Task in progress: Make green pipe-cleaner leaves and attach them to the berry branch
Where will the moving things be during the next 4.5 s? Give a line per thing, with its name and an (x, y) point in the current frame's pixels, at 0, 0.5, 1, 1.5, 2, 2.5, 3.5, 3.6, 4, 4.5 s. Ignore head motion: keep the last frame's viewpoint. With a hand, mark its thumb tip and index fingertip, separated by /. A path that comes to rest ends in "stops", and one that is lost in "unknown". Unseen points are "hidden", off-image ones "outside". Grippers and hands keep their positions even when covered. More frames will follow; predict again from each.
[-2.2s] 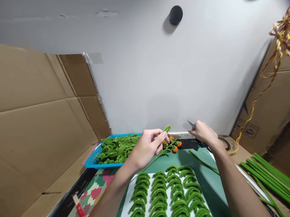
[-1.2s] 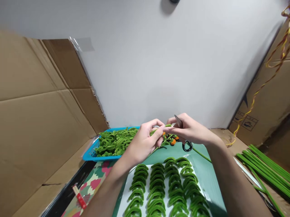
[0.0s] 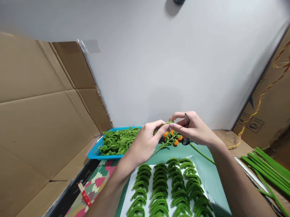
green pipe cleaner piece: (167, 123) (165, 122) (167, 123) (172, 124) (168, 123) (168, 117) (166, 123) (166, 122) (167, 121) (164, 120)
black and white scissors: (187, 128) (191, 126) (193, 124) (197, 123) (194, 122) (194, 122) (190, 123) (192, 121) stops
left hand: (170, 125)/(169, 134) (166, 120)/(168, 119) (165, 122)/(167, 120) (170, 125)/(171, 130) (165, 119)/(163, 115) (159, 114)/(164, 116) (163, 118)/(160, 128) (163, 117)/(159, 127) (163, 118)/(159, 126) (159, 115)/(158, 124)
right hand: (167, 128)/(170, 129) (171, 126)/(173, 125) (173, 120)/(173, 123) (177, 120)/(177, 125) (175, 119)/(175, 123) (175, 120)/(175, 124) (171, 126)/(177, 130) (171, 125)/(176, 128) (172, 123)/(169, 120) (170, 122)/(173, 122)

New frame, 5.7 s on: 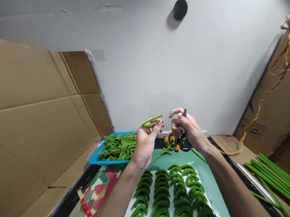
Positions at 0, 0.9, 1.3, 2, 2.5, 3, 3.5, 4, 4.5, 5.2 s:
green pipe cleaner piece: (152, 121) (146, 125) (144, 122) (148, 121) (159, 125) (155, 122) (159, 125) (158, 124) (155, 125) (156, 126)
black and white scissors: (182, 131) (177, 134) (173, 128) (175, 127) (186, 134) (194, 133) (193, 126) (178, 128) (176, 130) (175, 133)
left hand: (163, 121)/(162, 120) (155, 122)/(156, 124) (155, 119)/(156, 123) (160, 122)/(162, 123) (170, 128)/(174, 131) (166, 123)/(164, 124) (171, 128)/(170, 129) (169, 127)/(169, 130) (167, 130)/(169, 128) (168, 132)/(169, 133)
right hand: (177, 114)/(172, 120) (178, 111)/(170, 118) (172, 116)/(167, 126) (168, 126)/(173, 136) (172, 126)/(179, 137) (194, 141)/(191, 140) (185, 131)/(186, 134) (175, 131)/(179, 138) (169, 134)/(184, 140) (168, 136)/(185, 141)

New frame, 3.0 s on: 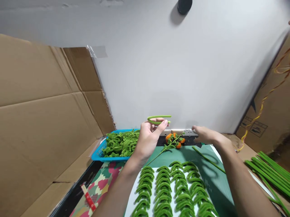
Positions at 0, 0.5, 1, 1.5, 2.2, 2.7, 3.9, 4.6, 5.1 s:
black and white scissors: (195, 130) (194, 123) (181, 125) (179, 127) (178, 129) (178, 129) (177, 131) (176, 134) (175, 131)
left hand: (169, 120)/(167, 121) (173, 125)/(172, 126) (173, 124)/(172, 127) (170, 126)/(172, 125) (172, 129)/(173, 129) (171, 127)/(172, 132) (168, 129)/(170, 137) (169, 128)/(171, 134) (169, 125)/(168, 131)
right hand: (195, 139)/(192, 137) (186, 128)/(188, 132) (178, 128)/(182, 134) (172, 131)/(187, 137) (171, 133)/(188, 138) (171, 134)/(187, 140) (170, 139)/(177, 144) (169, 141)/(175, 145) (167, 138)/(181, 141)

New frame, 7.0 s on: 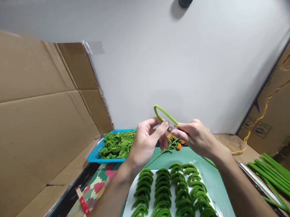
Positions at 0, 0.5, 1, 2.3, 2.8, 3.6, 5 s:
green pipe cleaner piece: (164, 113) (163, 114) (165, 114) (154, 112) (154, 112) (149, 117) (135, 105)
black and white scissors: (173, 129) (175, 129) (178, 128) (171, 125) (171, 122) (188, 130) (178, 120)
left hand: (172, 123)/(171, 128) (174, 121)/(172, 129) (174, 123)/(176, 127) (163, 116)/(164, 125) (164, 117)/(166, 122) (159, 119)/(159, 128) (141, 109)/(144, 114)
right hand: (169, 133)/(180, 142) (172, 133)/(180, 141) (173, 130)/(181, 138) (166, 127)/(171, 137) (165, 124)/(165, 134) (198, 110)/(191, 111) (187, 128)/(172, 116)

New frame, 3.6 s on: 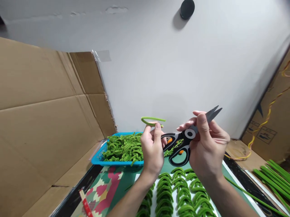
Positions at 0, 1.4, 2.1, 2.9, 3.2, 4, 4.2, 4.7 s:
green pipe cleaner piece: (152, 121) (140, 109) (124, 117) (135, 110) (131, 109) (133, 110) (129, 111) (128, 111)
black and white scissors: (190, 134) (180, 124) (170, 138) (175, 134) (176, 130) (175, 130) (168, 131) (170, 129)
left hand: (161, 122)/(161, 131) (145, 113)/(147, 118) (135, 126)/(136, 128) (141, 121)/(148, 130) (137, 118)/(146, 127) (142, 120)/(143, 126) (142, 123)/(140, 124) (138, 118)/(139, 117)
right hand: (199, 115)/(193, 116) (188, 132)/(174, 120) (172, 155)/(164, 136) (179, 145)/(168, 131) (181, 140)/(172, 127) (180, 140)/(169, 127) (176, 141)/(165, 126) (174, 138)/(168, 127)

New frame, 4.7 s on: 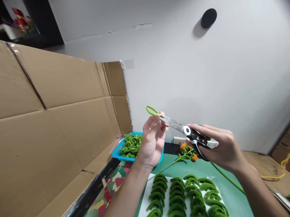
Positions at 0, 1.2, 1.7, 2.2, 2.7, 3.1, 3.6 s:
green pipe cleaner piece: (153, 112) (158, 115) (174, 120) (177, 123) (181, 126) (183, 125) (176, 122)
black and white scissors: (187, 131) (186, 130) (209, 115) (203, 120) (195, 121) (193, 121) (183, 131)
left hand: (162, 118)/(161, 117) (159, 116)/(160, 118) (184, 127)/(182, 130) (187, 127)/(182, 135) (190, 130)/(187, 136) (194, 131)/(190, 136) (189, 131)/(181, 137)
right hand: (191, 140)/(185, 129) (200, 137)/(186, 126) (188, 130)/(196, 120) (184, 134)/(193, 122) (190, 139)/(190, 123) (193, 136)/(192, 124) (196, 138)/(185, 129)

